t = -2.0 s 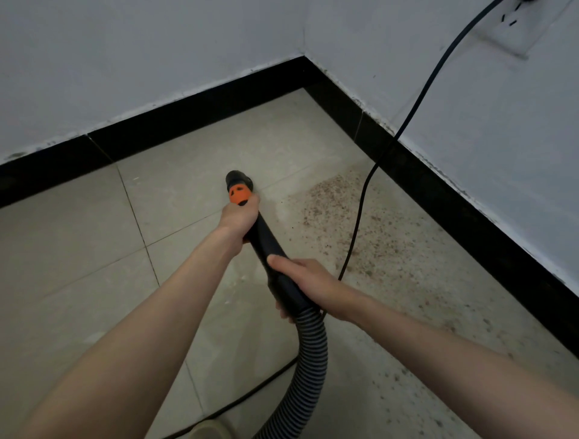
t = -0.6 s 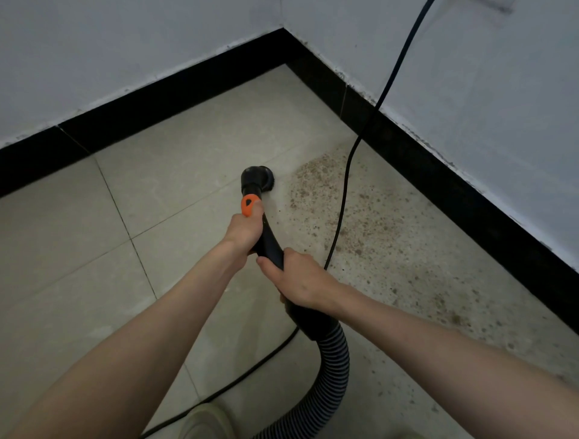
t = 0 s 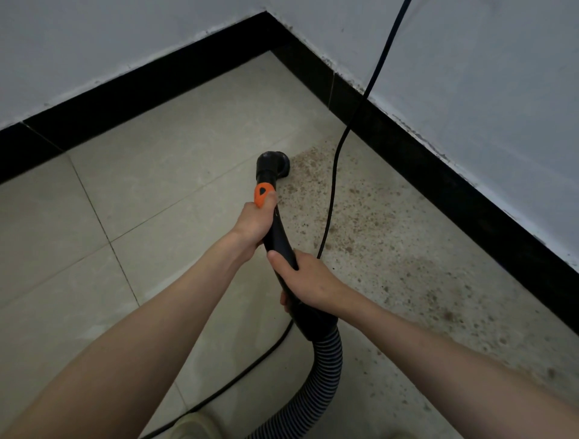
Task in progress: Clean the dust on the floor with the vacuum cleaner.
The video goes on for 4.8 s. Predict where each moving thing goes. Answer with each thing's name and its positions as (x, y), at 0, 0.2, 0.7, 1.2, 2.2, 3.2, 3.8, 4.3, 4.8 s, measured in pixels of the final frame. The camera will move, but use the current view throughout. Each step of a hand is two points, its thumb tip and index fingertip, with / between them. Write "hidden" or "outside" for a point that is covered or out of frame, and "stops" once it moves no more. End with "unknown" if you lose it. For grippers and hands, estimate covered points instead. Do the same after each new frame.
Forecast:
black vacuum hose handle with orange collar and brush nozzle: (279, 241) (286, 232) (297, 207) (312, 188) (364, 217) (376, 235) (358, 247) (338, 253) (301, 255)
left hand: (272, 189)/(274, 209) (280, 181)/(281, 201) (299, 157)/(297, 177) (323, 137)/(313, 159) (379, 170)/(380, 190) (383, 180)/(382, 202) (358, 189)/(362, 209) (334, 199)/(335, 215) (291, 205)/(293, 218)
right hand: (266, 250)/(277, 272) (274, 240)/(285, 261) (282, 210)/(291, 233) (299, 186)/(304, 211) (366, 200)/(341, 218) (379, 207)/(357, 241) (358, 219)/(339, 255) (335, 227)/(323, 269) (289, 234)/(291, 276)

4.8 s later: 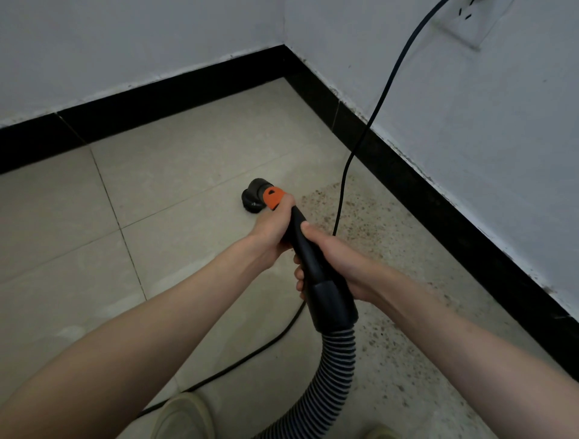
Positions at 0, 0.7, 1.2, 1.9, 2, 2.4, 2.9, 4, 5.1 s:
black vacuum hose handle with orange collar and brush nozzle: (303, 245) (313, 271) (314, 278) (309, 279) (312, 277) (309, 322) (304, 342) (364, 354) (365, 333)
left hand: (297, 203)/(297, 213) (312, 227)/(308, 239) (311, 236)/(311, 252) (301, 212)/(301, 234) (302, 211)/(308, 235) (289, 267)/(290, 286) (268, 294)/(270, 309) (341, 304)/(349, 323) (325, 286)/(311, 299)
right hand: (295, 224)/(294, 261) (309, 254)/(311, 294) (309, 272)/(310, 311) (310, 303)/(316, 323) (310, 301)/(315, 319) (314, 344)/(323, 368) (311, 361)/(329, 388) (370, 382)/(395, 402) (370, 357)/(390, 360)

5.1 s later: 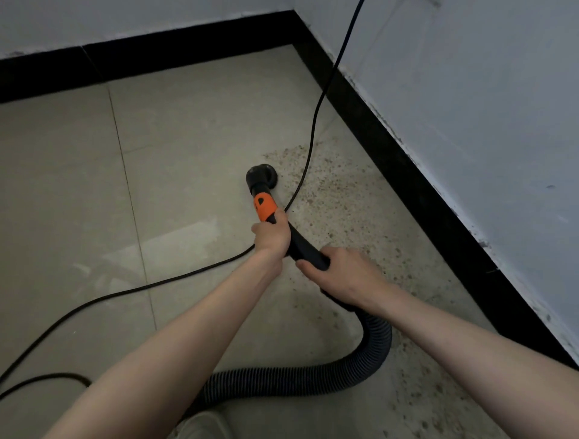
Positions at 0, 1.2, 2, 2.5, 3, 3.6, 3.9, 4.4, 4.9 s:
black vacuum hose handle with orange collar and brush nozzle: (303, 250) (325, 199) (342, 196) (297, 203) (310, 224) (340, 216) (353, 210) (359, 212) (377, 215)
left hand: (278, 209)/(269, 226) (316, 156)/(307, 175) (341, 155)/(333, 173) (280, 164)/(271, 179) (292, 186)/(283, 201) (333, 177)/(327, 194) (351, 171)/(345, 190) (358, 169)/(351, 189) (382, 164)/(368, 180)
right hand: (295, 258)/(317, 270) (318, 197)/(333, 218) (337, 192)/(345, 213) (294, 206)/(308, 221) (305, 230)/(322, 248) (335, 221)/(348, 244) (347, 212)/(356, 236) (354, 212)/(361, 233) (371, 220)/(377, 239)

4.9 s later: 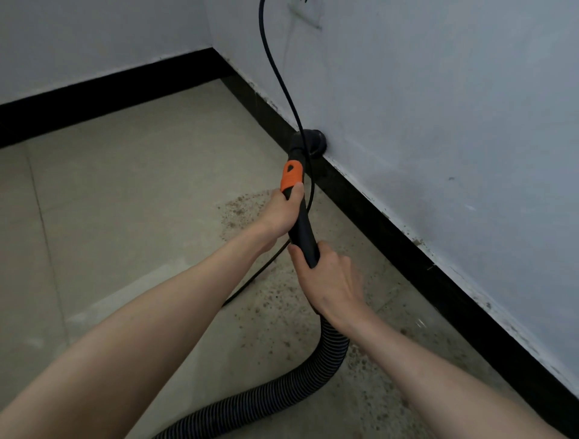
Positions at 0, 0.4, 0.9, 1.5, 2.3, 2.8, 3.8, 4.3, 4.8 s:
black vacuum hose handle with orange collar and brush nozzle: (303, 234) (295, 220) (268, 175) (246, 163) (228, 238) (230, 288) (274, 263) (293, 252) (291, 245)
left hand: (299, 181)/(295, 198) (291, 169)/(285, 186) (261, 132)/(259, 150) (234, 121)/(236, 139) (208, 199)/(209, 213) (202, 249)/(201, 265) (260, 219)/(258, 235) (287, 208)/(291, 227) (286, 201)/(282, 218)
right hand: (291, 241)/(306, 258) (283, 226)/(297, 246) (256, 177)/(272, 195) (233, 163)/(252, 176) (217, 249)/(246, 263) (221, 303)/(249, 315) (263, 272)/(285, 294) (284, 257)/(300, 275) (279, 253)/(293, 273)

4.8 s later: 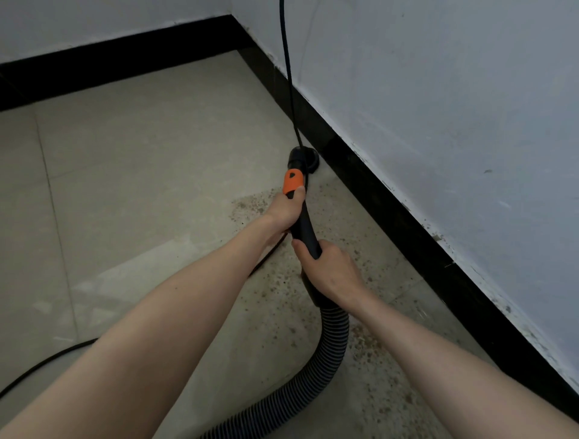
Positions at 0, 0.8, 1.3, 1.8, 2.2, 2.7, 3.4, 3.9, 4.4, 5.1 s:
black vacuum hose handle with orange collar and brush nozzle: (304, 231) (257, 295) (266, 295) (286, 279) (291, 270) (311, 254) (300, 260) (228, 298) (270, 299) (263, 303)
left hand: (302, 184)/(296, 202) (228, 250)/(227, 264) (241, 251)/(244, 267) (270, 233)/(266, 251) (281, 223)/(283, 241) (311, 212)/(312, 234) (294, 218)/(288, 232) (207, 252)/(215, 265) (255, 250)/(252, 264) (241, 256)/(234, 273)
right hand: (292, 237)/(305, 259) (251, 313)/(275, 323) (258, 307)/(283, 328) (277, 289)/(297, 315) (281, 275)/(299, 304) (302, 260)/(313, 292) (291, 269)/(307, 298) (227, 316)/(257, 337) (255, 314)/(283, 321) (252, 317)/(277, 329)

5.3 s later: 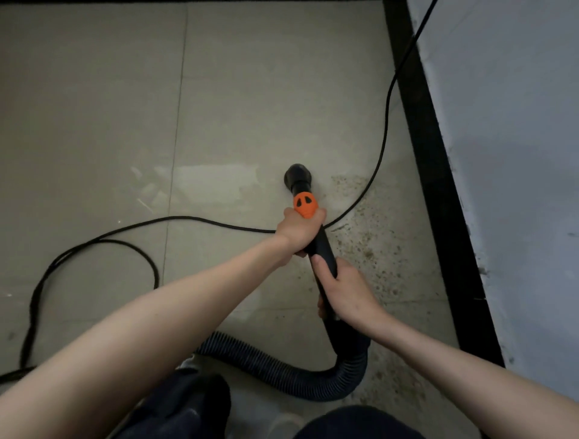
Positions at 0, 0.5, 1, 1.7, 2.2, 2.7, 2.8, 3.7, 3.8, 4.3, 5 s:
black vacuum hose handle with orange collar and brush nozzle: (321, 248) (282, 254) (288, 285) (358, 268) (379, 249) (324, 238) (311, 237) (292, 239) (282, 237) (286, 209) (259, 236)
black power cord: (261, 230) (261, 230) (261, 230) (261, 230) (286, 234) (219, 172) (212, 174) (208, 186) stops
left hand: (322, 207)/(302, 216) (270, 218)/(261, 228) (281, 242)/(274, 250) (364, 218)/(351, 224) (288, 237)/(288, 227) (214, 175)/(212, 173) (207, 176)/(206, 174) (251, 197)/(264, 210) (261, 208)/(282, 228) (282, 173)/(285, 189) (250, 195)/(252, 209)
right hand: (311, 252)/(317, 277) (276, 264)/(293, 282) (279, 299)/(296, 323) (344, 283)/(353, 299) (364, 257)/(370, 270) (312, 253)/(326, 260) (299, 254)/(316, 260) (282, 259)/(301, 260) (270, 252)/(291, 254) (279, 226)/(292, 235) (250, 255)/(267, 266)

